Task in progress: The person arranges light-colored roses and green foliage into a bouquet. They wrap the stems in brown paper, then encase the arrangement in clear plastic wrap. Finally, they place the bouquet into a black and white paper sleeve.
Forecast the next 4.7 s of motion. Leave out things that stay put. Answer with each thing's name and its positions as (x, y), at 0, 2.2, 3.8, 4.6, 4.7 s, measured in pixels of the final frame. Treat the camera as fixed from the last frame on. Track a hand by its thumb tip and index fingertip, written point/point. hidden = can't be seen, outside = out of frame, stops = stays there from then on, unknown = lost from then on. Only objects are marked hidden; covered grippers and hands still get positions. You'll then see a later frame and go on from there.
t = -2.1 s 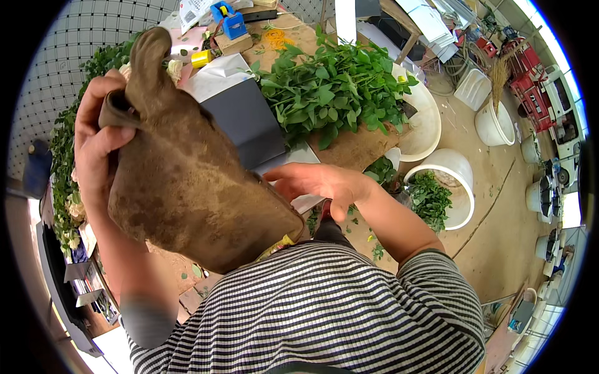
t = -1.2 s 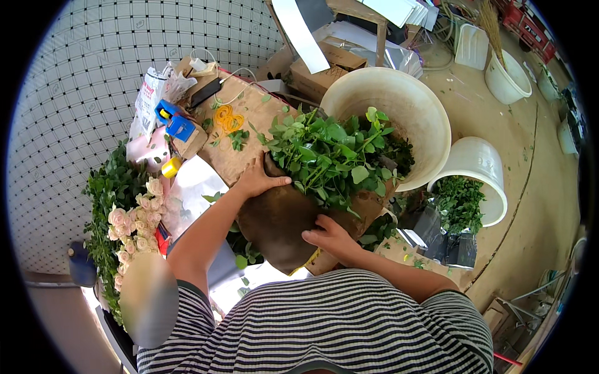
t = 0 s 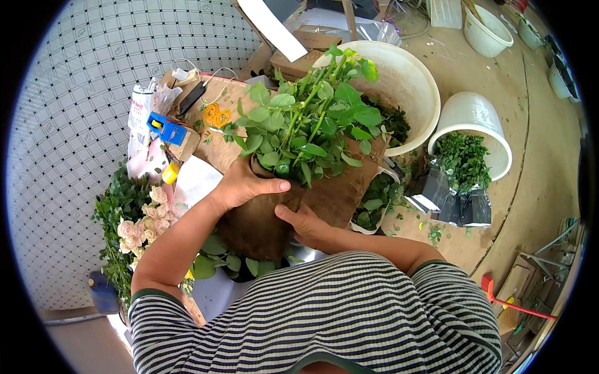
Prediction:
brown leather work glove: (257, 220) (282, 188) (309, 198) (314, 196) (314, 197)
leafy rose bouquet in black paper sleeve: (271, 178) (295, 175) (318, 210) stops
left hand: (288, 186)/(270, 143) (309, 156)/(303, 143) (326, 161)/(307, 158) (327, 160)/(315, 160) (327, 160)/(315, 158)

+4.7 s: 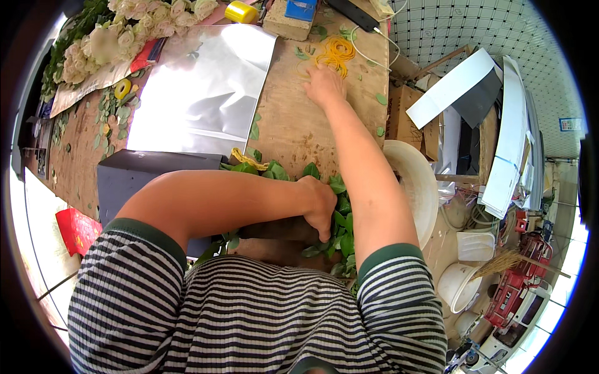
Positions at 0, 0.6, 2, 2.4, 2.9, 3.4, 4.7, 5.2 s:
brown leather work glove: (276, 230) (277, 222) (187, 209) (220, 226) (217, 212) (224, 206) (240, 263) (65, 143)
leafy rose bouquet in black paper sleeve: (262, 215) (279, 211) (288, 250) (295, 265) (299, 253) (311, 250) (308, 232) (240, 223)
yellow rubber band: (305, 72) (389, 131) hidden (368, 299) (379, 301) (380, 271) hidden hidden
left hand: (321, 240)/(318, 211) (321, 239)/(315, 209) (282, 264)/(320, 208) (287, 275)/(329, 242) (296, 247)/(344, 213) (314, 252)/(356, 207) outside/(420, 335) unknown
right hand: (309, 82)/(311, 74) (395, 141)/(393, 139) (328, 292)/(328, 274) (375, 282)/(392, 281) (389, 312)/(373, 313) (366, 293)/(368, 280) (258, 293)/(260, 285) (245, 263)/(261, 232)

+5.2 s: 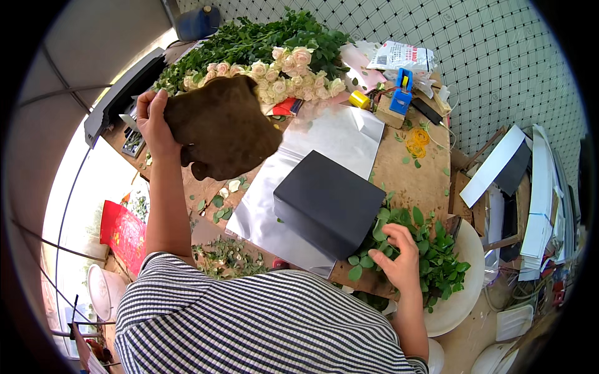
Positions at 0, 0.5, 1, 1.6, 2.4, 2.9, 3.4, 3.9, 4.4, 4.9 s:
brown leather work glove: (221, 126) (194, 135) stops
leafy rose bouquet in black paper sleeve: (365, 229) (367, 239) (340, 191) (328, 172) (321, 154) (321, 154) (321, 154) (329, 157) (332, 150) (333, 152)
clear plastic wrapping sheet: (299, 178) (299, 178) (299, 178) (299, 178) (286, 205) (285, 171) (297, 164) (300, 164) (316, 166) (312, 161)
left hand: (161, 91)/(157, 98) (222, 155)/(212, 139) (277, 200)/(270, 190) (274, 184)/(270, 174) (270, 229)/(268, 225) (267, 166)/(265, 133) (274, 135)/(272, 141) (303, 153)/(316, 125) (300, 153)/(304, 127) (297, 158)/(298, 131)
right hand: (370, 252)/(385, 230) (381, 233)/(391, 216) (368, 182)/(375, 169) (359, 168)/(365, 159) (273, 247)/(280, 219) (308, 151)/(316, 156) (314, 149)/(322, 156) (311, 150)/(319, 157) (394, 181)/(395, 173) (412, 85)/(415, 94)

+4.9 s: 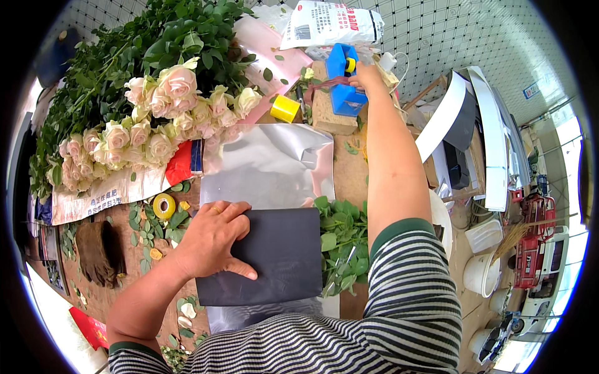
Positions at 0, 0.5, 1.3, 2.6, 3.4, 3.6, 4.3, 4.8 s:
leafy rose bouquet in black paper sleeve: (299, 252) (301, 251) (302, 253) (309, 253) (300, 258) (308, 247) (291, 244) (309, 238)
clear plastic wrapping sheet: (276, 276) (279, 275) (268, 266) (265, 229) (260, 258) (267, 248) (271, 250) (280, 237)
clear tape strip: hidden (354, 105) (268, 278) (274, 277) stops
left hand: (253, 278)/(233, 238) (252, 276)/(233, 235) (254, 264)/(236, 223) (228, 177)/(236, 174) (227, 314)/(232, 275) (221, 308)/(227, 273) (231, 316)/(229, 279) (240, 307)/(238, 269)
right hand: (353, 64)/(356, 72) (358, 114)/(357, 116) (272, 251)/(282, 222) (276, 246)/(261, 210) (293, 270)/(298, 270) (340, 253)/(335, 252) (357, 62)/(358, 72) (371, 109)/(369, 113)

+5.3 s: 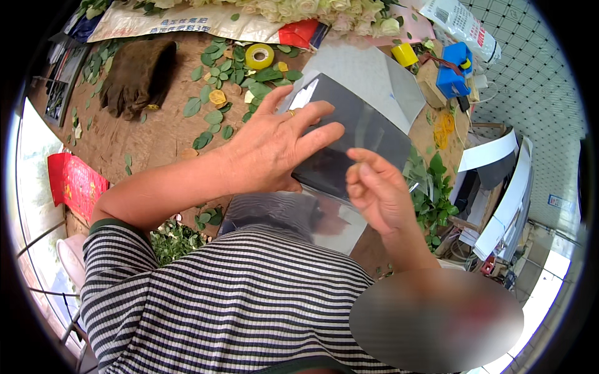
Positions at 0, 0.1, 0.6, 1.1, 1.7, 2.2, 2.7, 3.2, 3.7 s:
leafy rose bouquet in black paper sleeve: (374, 159) (378, 165) (379, 164) (360, 170) (342, 172) (342, 172) (357, 160) (369, 160) (392, 117)
clear plastic wrapping sheet: (360, 140) (363, 145) (363, 150) (341, 160) (322, 161) (322, 161) (334, 147) (348, 146) (367, 88)
clear tape strip: (344, 150) (329, 157) (315, 167) hidden hidden hidden hidden hidden (372, 52)
long clear tape strip: hidden hidden hidden hidden (467, 100) (440, 124) (371, 203) (361, 223) (416, 129)
left hand: (293, 187)/(343, 128) (286, 185)/(347, 127) (283, 173)/(327, 123) (310, 183)/(325, 118) (370, 98)/(370, 89) (449, 87)/(443, 86) (389, 142)/(388, 130) (340, 194)/(397, 146) (390, 140)/(395, 128)
right hand: (368, 164)/(354, 150) (335, 179)/(322, 164) (291, 196)/(292, 182) (472, 98)/(473, 92) (465, 124)/(463, 117) (448, 160)/(443, 151) (358, 259)/(349, 258) (360, 251)/(354, 248) (431, 149)/(425, 141)

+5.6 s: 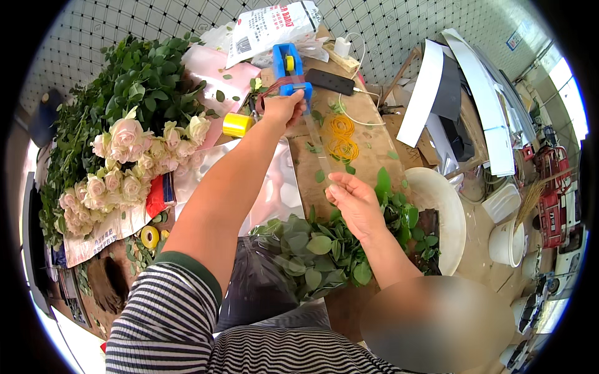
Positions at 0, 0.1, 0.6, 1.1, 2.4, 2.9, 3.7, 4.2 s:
leafy rose bouquet in black paper sleeve: (295, 262) (295, 262) (283, 276) (290, 291) (336, 336) outside (407, 332) (395, 343)
clear plastic wrapping sheet: (267, 276) (267, 276) (248, 290) (255, 304) (291, 364) outside (397, 338) (387, 347)
long clear tape strip: (315, 138) (312, 154) (284, 296) (296, 305) hidden hidden hidden hidden
left hand: (305, 88)/(307, 101) (296, 106)/(289, 117) (258, 246)/(249, 239) (244, 282)/(253, 227) (268, 313)/(255, 314) outside/(380, 372) (316, 373)/(310, 369) outside
right hand: (333, 187)/(330, 178) (332, 196)/(326, 187) (318, 341)/(316, 346) (313, 324)/(301, 326) (291, 355)/(291, 318) outside (389, 338)/(395, 339) (340, 366)/(341, 359)

